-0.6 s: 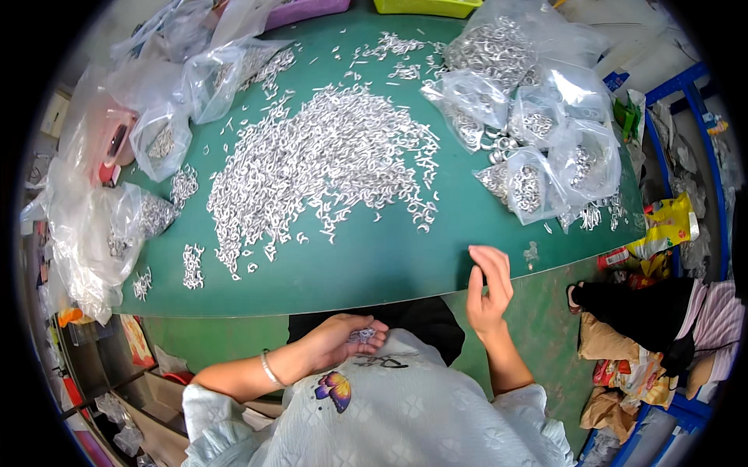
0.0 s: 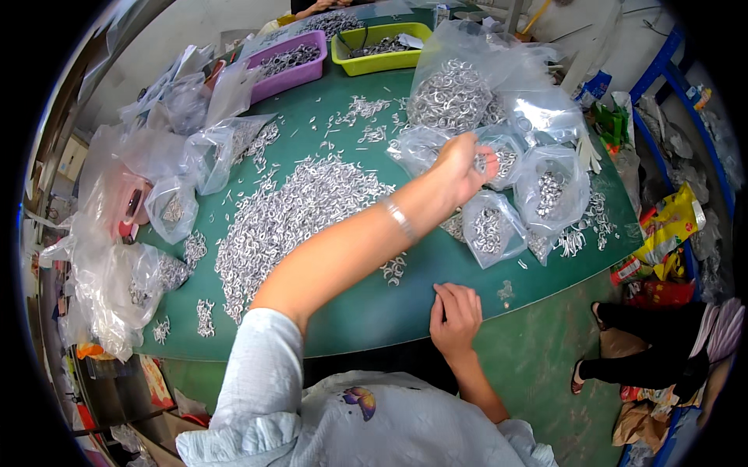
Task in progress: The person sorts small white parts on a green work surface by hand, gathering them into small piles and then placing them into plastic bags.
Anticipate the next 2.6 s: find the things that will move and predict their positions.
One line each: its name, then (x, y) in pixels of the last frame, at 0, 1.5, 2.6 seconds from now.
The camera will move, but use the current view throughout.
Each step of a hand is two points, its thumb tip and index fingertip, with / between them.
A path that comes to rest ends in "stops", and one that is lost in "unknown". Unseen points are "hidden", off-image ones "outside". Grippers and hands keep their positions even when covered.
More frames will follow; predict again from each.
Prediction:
left hand: (475, 139)/(488, 147) (334, 315)/(327, 272) (313, 327)/(308, 310)
right hand: (438, 296)/(438, 285) (351, 268)/(332, 250) (360, 331)/(340, 295)

